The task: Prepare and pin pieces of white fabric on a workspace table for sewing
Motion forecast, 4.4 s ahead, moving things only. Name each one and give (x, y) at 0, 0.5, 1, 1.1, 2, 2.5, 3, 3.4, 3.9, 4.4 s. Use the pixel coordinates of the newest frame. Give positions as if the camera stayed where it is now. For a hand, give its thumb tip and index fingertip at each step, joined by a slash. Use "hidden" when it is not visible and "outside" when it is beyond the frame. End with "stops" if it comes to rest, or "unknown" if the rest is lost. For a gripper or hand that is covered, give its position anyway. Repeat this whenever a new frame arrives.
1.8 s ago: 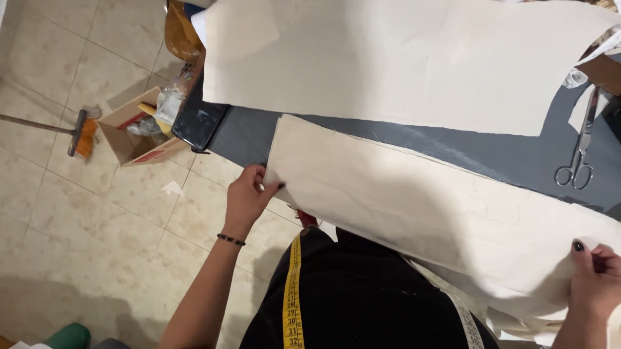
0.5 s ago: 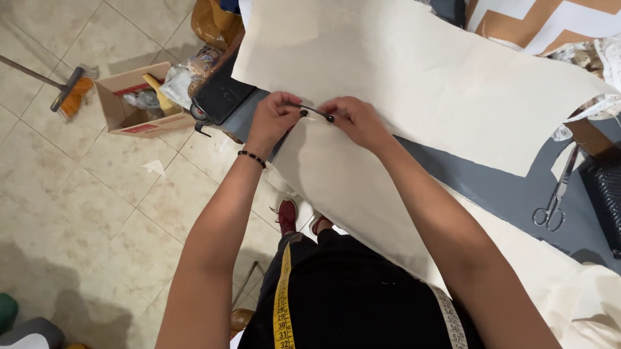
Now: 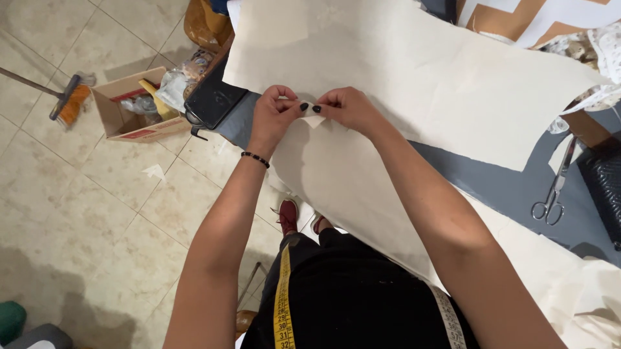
long cream fabric: (422, 228) (414, 221) (415, 223) (415, 223) (417, 213) (413, 215) (445, 222) (450, 230) (441, 230) (431, 227)
cut cream fabric pattern piece: (403, 73) (403, 73) (403, 73) (403, 73) (403, 73) (403, 73) (403, 73) (403, 73) (388, 78) (367, 77)
left hand: (305, 108)/(295, 99) (291, 154)/(284, 144) (292, 148)/(282, 144) (301, 129)/(293, 125) (311, 117)/(306, 111) (310, 114)/(297, 107) (311, 118)/(307, 102) (307, 124)/(304, 117) (311, 123)/(307, 116) (310, 119)/(306, 113)
right hand: (315, 111)/(316, 111) (316, 113)/(316, 112) (316, 110)/(316, 108) (316, 110)/(317, 108) (366, 150)/(368, 141) (376, 148)/(377, 147) (372, 147)/(374, 145) (372, 148)/(374, 142) (551, 87)/(597, 70) (451, 163)/(458, 152)

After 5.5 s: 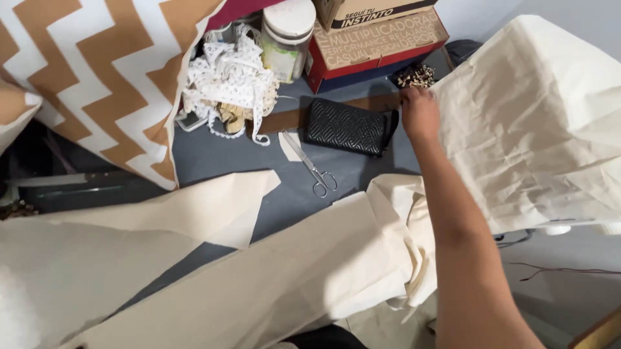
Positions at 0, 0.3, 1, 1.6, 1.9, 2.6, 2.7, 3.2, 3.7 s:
long cream fabric: (281, 287) (283, 285) (287, 290) (266, 299) (259, 297) (219, 327) (211, 335) (212, 345) (232, 331)
sequined pincushion: (415, 78) (380, 99) (258, 170) (184, 197) (179, 200) stops
sewing pin: hidden hidden hidden hidden hidden hidden (146, 290) outside outside
right hand: (407, 100)/(401, 95) (410, 83)/(413, 82) (290, 168)/(283, 161) (214, 183)/(205, 173) (218, 177)/(211, 170) (193, 198)/(190, 201) (156, 277)/(150, 279) outside outside

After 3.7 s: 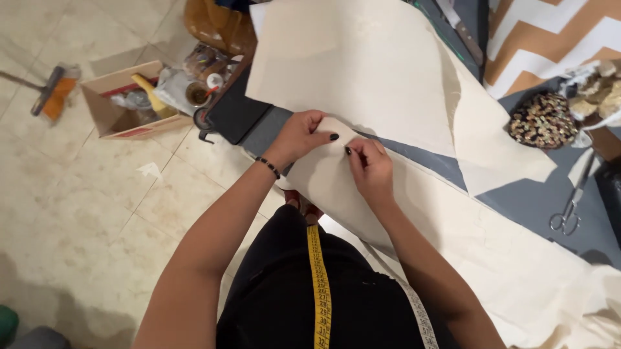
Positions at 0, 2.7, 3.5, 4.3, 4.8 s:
long cream fabric: (446, 228) hidden (447, 244) stops
clear plastic cookie bag: (206, 63) (209, 69) (191, 54) (199, 65) (191, 52)
left hand: (332, 136)/(333, 120) (195, 69)/(183, 69) (185, 39)/(194, 38) (193, 42)/(196, 47) (188, 28)/(191, 25)

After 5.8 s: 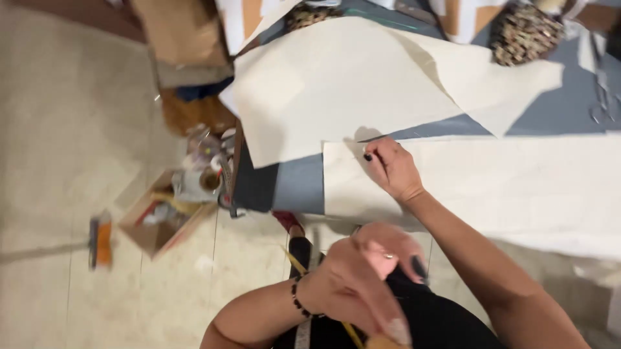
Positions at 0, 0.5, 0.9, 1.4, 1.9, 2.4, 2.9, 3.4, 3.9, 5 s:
long cream fabric: (505, 186) (505, 186) (505, 186) (505, 186) (500, 184) (497, 186) (508, 188) (488, 187) (507, 183) (536, 188)
round golden cookie: (385, 342) outside stops
left hand: (375, 331)/(386, 325) (344, 272)/(336, 252) (433, 222)/(421, 189) (447, 175)/(434, 155) (486, 164)/(483, 139) (485, 166)/(482, 137) (469, 159)/(471, 139) (464, 160)/(459, 143) (465, 154)/(462, 150) (465, 150)/(458, 138)
right hand: (370, 152)/(368, 152) (378, 201)/(371, 171) (438, 190)/(434, 166) outside outside outside outside (591, 42)/(587, 34) (586, 27)/(590, 28) (505, 151)/(505, 152)

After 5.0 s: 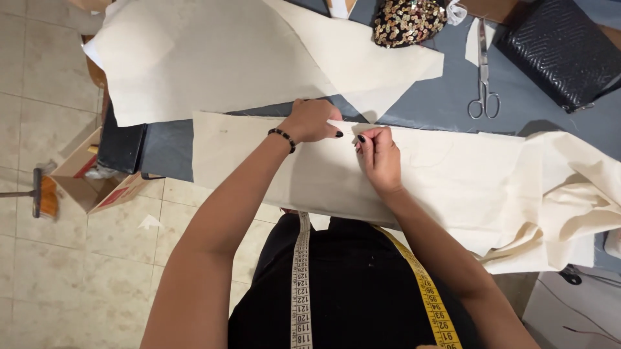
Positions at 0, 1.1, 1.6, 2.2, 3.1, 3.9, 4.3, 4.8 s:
long cream fabric: (408, 179) (393, 176) (384, 178) (390, 188) (403, 189) (400, 187) (397, 187) (392, 186)
sewing pin: hidden hidden hidden hidden (510, 189) hidden hidden (484, 152)
left hand: (339, 133)/(340, 121) (341, 135)/(346, 129) (357, 141)/(358, 128) (432, 151)/(431, 134) (496, 145)/(507, 144) (492, 145)/(496, 140) (475, 154)/(471, 142) (478, 152)/(475, 144)
right hand: (363, 137)/(366, 138) (357, 141)/(355, 136) (452, 21)/(448, 7) outside (536, 183)/(537, 184) (509, 197)/(507, 200) (521, 196)/(522, 192) (510, 153)/(512, 151)

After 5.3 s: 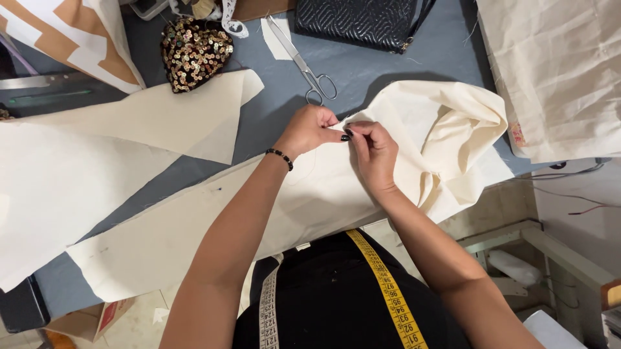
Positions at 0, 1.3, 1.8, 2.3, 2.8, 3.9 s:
long cream fabric: (296, 199) (289, 198) (275, 201) (275, 201) (255, 213) (198, 167)
metal scissors: (305, 68) (305, 68) (303, 78) (314, 51) (379, 60) outside
small white fabric scrap: (277, 37) (277, 37) (277, 37) (286, 27) outside hidden
left hand: (342, 137)/(337, 130) (323, 128)/(330, 115) (261, 178)/(261, 154) (161, 276)/(140, 261) (109, 278)/(68, 280) outside
right hand: (351, 128)/(353, 129) (321, 90)/(319, 73) (309, 98)/(312, 70) (337, 83)/(340, 70) (377, 111)/(389, 86) outside

